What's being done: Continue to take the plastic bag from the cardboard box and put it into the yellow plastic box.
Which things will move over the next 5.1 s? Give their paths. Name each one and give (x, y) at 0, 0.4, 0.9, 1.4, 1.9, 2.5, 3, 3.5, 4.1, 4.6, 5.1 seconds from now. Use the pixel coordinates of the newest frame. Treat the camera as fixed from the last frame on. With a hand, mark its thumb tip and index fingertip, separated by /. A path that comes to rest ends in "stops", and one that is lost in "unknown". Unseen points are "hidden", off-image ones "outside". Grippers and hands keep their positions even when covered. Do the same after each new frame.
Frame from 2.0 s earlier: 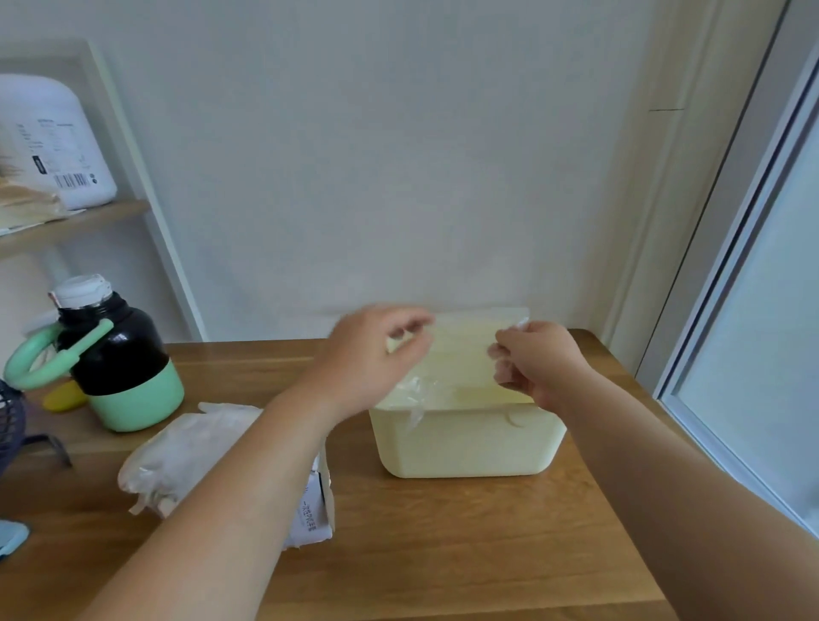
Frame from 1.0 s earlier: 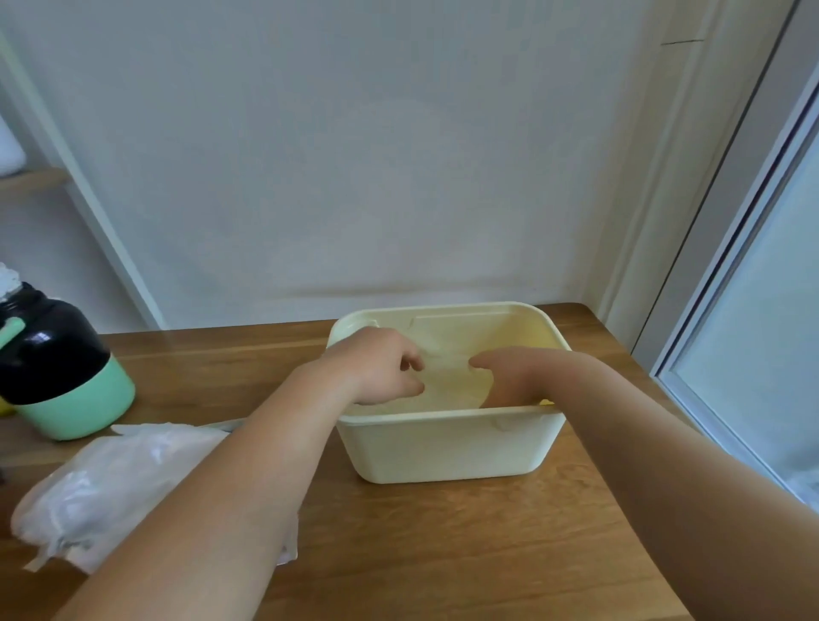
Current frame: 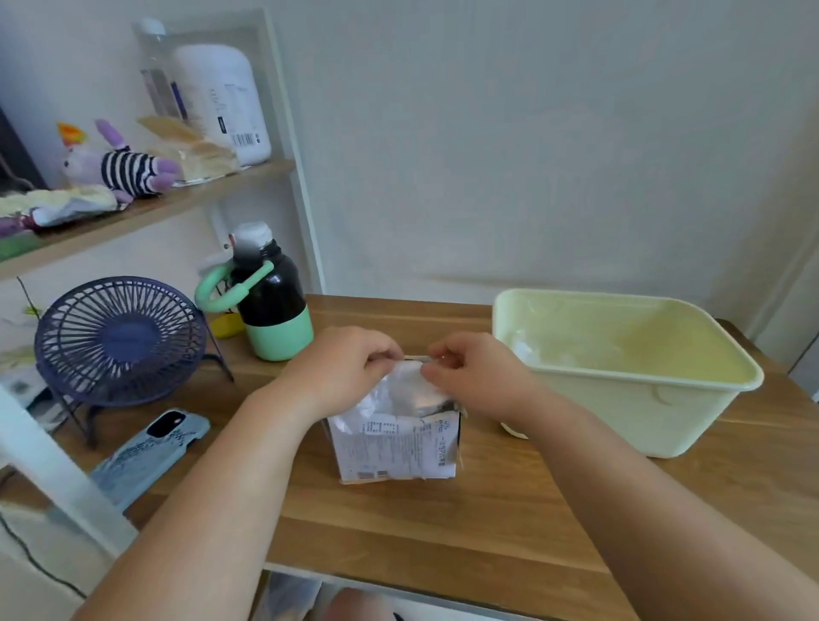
clear plastic glove: (403, 391) (404, 386) (436, 337) (517, 306) (551, 293) (599, 332) (589, 350) (576, 347) stops
left hand: (394, 359)/(406, 357) (421, 336)/(427, 342) (411, 311)/(419, 321) (537, 293)/(516, 267) (543, 257)/(565, 256) (598, 306)/(598, 293) (577, 380)/(572, 362) (560, 299)/(566, 302) (409, 346)/(413, 357) (426, 333)/(429, 325) (407, 345)/(415, 346)
right hand: (424, 361)/(421, 349) (421, 377)/(420, 371) (457, 304)/(448, 317) (526, 237)/(533, 270) (604, 271)/(599, 263) (637, 326)/(658, 311) (659, 382)/(641, 362) (605, 295)/(601, 285) (439, 355)/(433, 349) (448, 370)/(431, 368) (435, 367)/(420, 350)

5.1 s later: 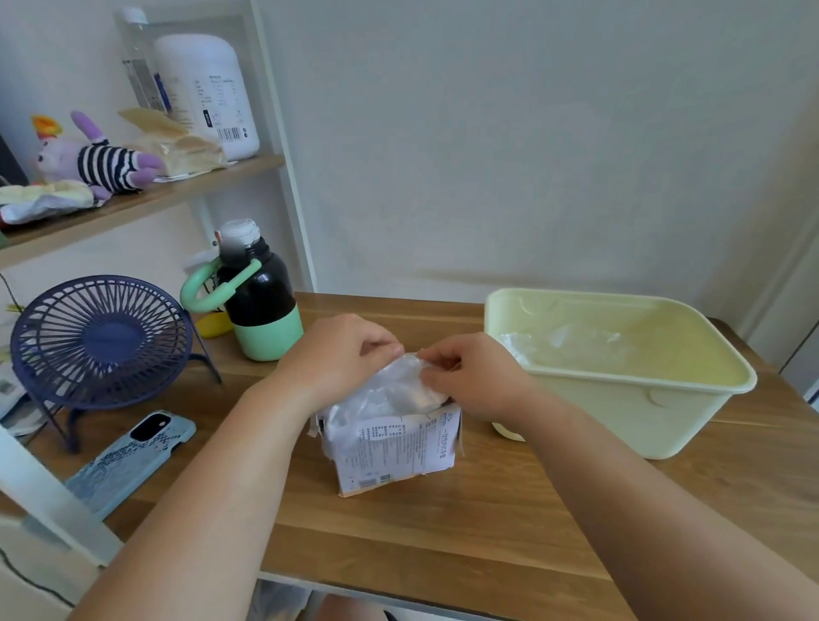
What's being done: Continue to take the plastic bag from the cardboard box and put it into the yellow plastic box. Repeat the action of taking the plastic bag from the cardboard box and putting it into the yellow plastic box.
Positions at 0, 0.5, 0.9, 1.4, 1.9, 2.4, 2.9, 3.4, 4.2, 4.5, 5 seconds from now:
clear plastic glove: (388, 392) (385, 393) (384, 388) (385, 383) (418, 346) (591, 339) (697, 338) (663, 337) (657, 310) (650, 303) (643, 308)
left hand: (397, 347)/(405, 347) (414, 357)/(418, 337) (393, 344)/(392, 336) (395, 335)/(416, 315) (389, 292)/(413, 346) (539, 313)/(551, 301) (606, 282)/(590, 299) (559, 254)/(576, 271) (579, 277)/(566, 273) (580, 282)/(565, 256) (586, 249)/(585, 227)
right hand: (426, 368)/(411, 352) (426, 371)/(411, 361) (424, 366)/(409, 354) (398, 339)/(388, 318) (467, 272)/(467, 294) (549, 216)/(567, 258) (614, 282)/(587, 273) (601, 310)/(569, 299) (600, 278)/(592, 282) (609, 263)/(615, 277) (643, 292)/(638, 306)

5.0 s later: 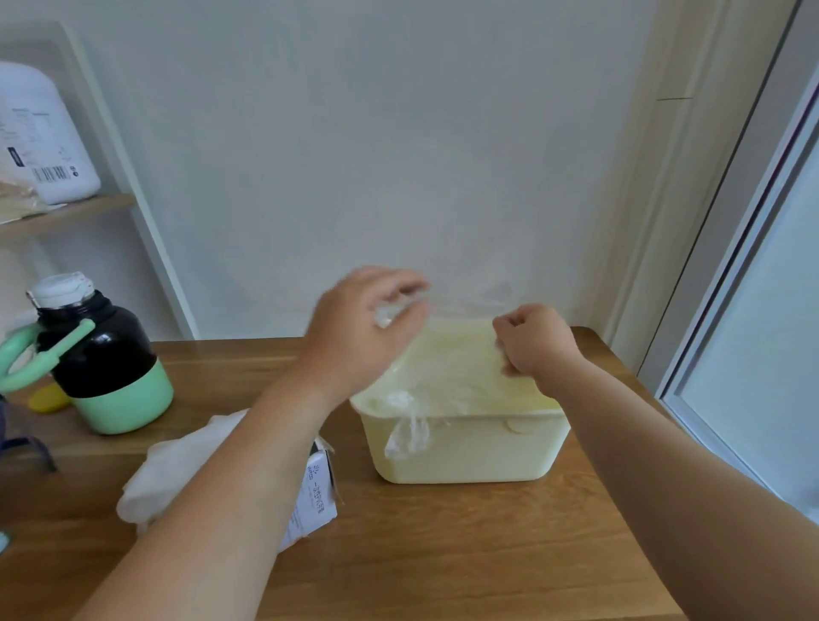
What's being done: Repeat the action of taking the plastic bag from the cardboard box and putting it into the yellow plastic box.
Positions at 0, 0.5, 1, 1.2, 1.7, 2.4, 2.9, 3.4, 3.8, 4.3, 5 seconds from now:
clear plastic glove: (442, 365) (467, 373) (369, 400) (369, 400) (369, 400) (369, 400) hidden hidden hidden hidden hidden
clear plastic glove: hidden hidden hidden hidden (247, 465) (246, 446) (322, 352) (374, 366) (410, 344) (454, 375) (466, 382)
left hand: (422, 293)/(421, 270) (448, 414)/(456, 381) (416, 334)/(420, 342) (316, 348)/(327, 354) (239, 429)/(251, 440) (232, 372)/(245, 382) (261, 364)/(278, 346) (372, 321)/(390, 321) (365, 310)/(368, 316) (445, 397)/(441, 368) (433, 407)/(442, 380)
right hand: (499, 321)/(495, 335) (472, 353)/(473, 308) (477, 333)/(463, 323) (371, 344)/(357, 340) (289, 428)/(269, 411) (271, 405)/(291, 431) (358, 275)/(359, 308) (386, 297)/(398, 307) (467, 305)/(476, 268) (512, 360)/(495, 333) (519, 356)/(521, 356)

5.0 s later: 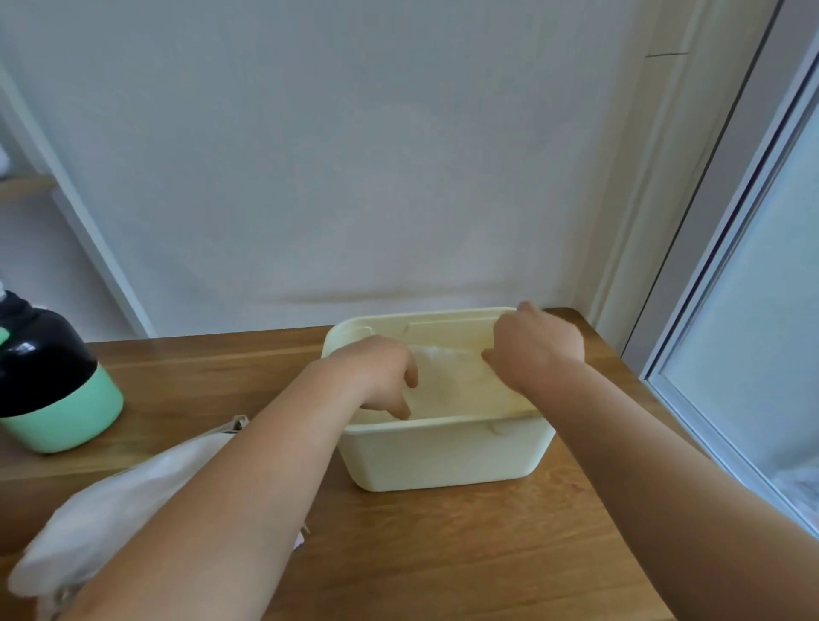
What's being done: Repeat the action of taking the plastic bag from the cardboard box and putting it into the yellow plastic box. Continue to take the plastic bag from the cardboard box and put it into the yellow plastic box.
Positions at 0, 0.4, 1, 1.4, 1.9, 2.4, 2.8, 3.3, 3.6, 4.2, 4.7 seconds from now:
clear plastic glove: (445, 378) (481, 389) (415, 363) (419, 371) (419, 371) (419, 371) (419, 371) (419, 371) (419, 371) (419, 371) hidden
clear plastic glove: hidden hidden hidden hidden hidden (196, 491) (179, 501) (167, 502) (174, 491) (186, 474) (255, 425)
left hand: (409, 408)/(419, 376) (475, 366)/(479, 374) (499, 353)/(481, 401) (396, 327)/(402, 346) (204, 451)/(239, 417) (172, 455)/(199, 451) (200, 424)/(208, 417) (167, 436)/(169, 429) (135, 402)/(183, 401) (124, 414)/(178, 416) (169, 417)/(214, 444)
right hand: (501, 347)/(504, 347) (498, 333)/(509, 366) (549, 332)/(521, 377) (500, 307)/(496, 345) (223, 433)/(219, 443) (242, 450)/(230, 403) (207, 444)/(201, 437) (195, 451)/(205, 440) (198, 420)/(222, 441) (217, 389)/(217, 432) (329, 275)/(318, 323)

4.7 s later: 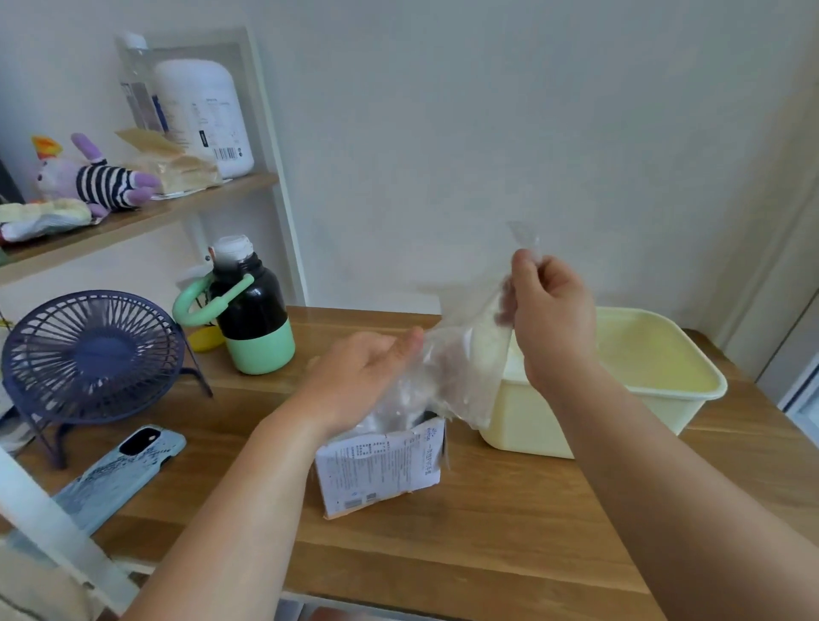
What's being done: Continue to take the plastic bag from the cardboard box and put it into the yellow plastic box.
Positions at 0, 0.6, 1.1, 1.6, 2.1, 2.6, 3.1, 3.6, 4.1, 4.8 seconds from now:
clear plastic glove: (461, 348) (537, 299) (589, 310) (557, 327) (553, 327) (546, 309) (597, 345) (578, 355) (566, 342) (566, 342)
left hand: (434, 320)/(425, 360) (525, 286)/(549, 269) (547, 290)/(569, 284) (557, 289)/(535, 277) (548, 289)/(543, 232) (466, 243)/(436, 197) (566, 379)/(561, 359) (563, 393)/(563, 369) (530, 312)/(539, 308) (370, 376)/(371, 390)
right hand: (521, 249)/(511, 283) (539, 312)/(525, 321) (592, 280)/(592, 289) (592, 256)/(603, 256) (574, 264)/(568, 252) (615, 282)/(605, 264) (651, 340)/(659, 291) (594, 397)/(598, 388) (594, 299)/(578, 295) (409, 383)/(397, 367)

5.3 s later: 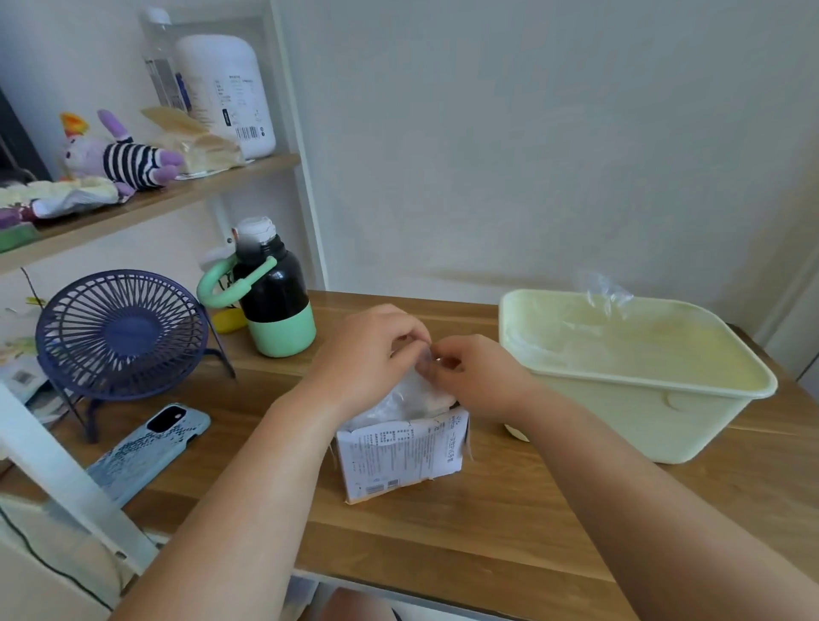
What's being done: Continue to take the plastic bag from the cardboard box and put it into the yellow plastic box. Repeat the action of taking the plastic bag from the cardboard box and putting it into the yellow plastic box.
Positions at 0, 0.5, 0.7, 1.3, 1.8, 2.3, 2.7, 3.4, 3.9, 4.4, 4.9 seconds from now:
clear plastic glove: (409, 391) (438, 349) (500, 292) (572, 266) (573, 274) (574, 297) (613, 309) (615, 343) (623, 351) (565, 347) (565, 347)
left hand: (423, 341)/(434, 350) (403, 311)/(407, 328) (454, 301)/(459, 301) (481, 282)/(492, 272) (476, 296)/(494, 277) (494, 264)/(493, 250) (591, 313)/(593, 287) (564, 378)/(580, 349) (577, 380)/(576, 351) (493, 306)/(498, 304) (401, 357)/(415, 355)
right hand: (415, 359)/(437, 382) (461, 295)/(448, 310) (530, 240)/(519, 271) (568, 259)/(506, 285) (585, 289)/(561, 293) (596, 298)/(592, 251) (650, 313)/(663, 248) (675, 337)/(658, 321) (664, 345)/(659, 347) (538, 305)/(523, 302) (432, 374)/(426, 341)

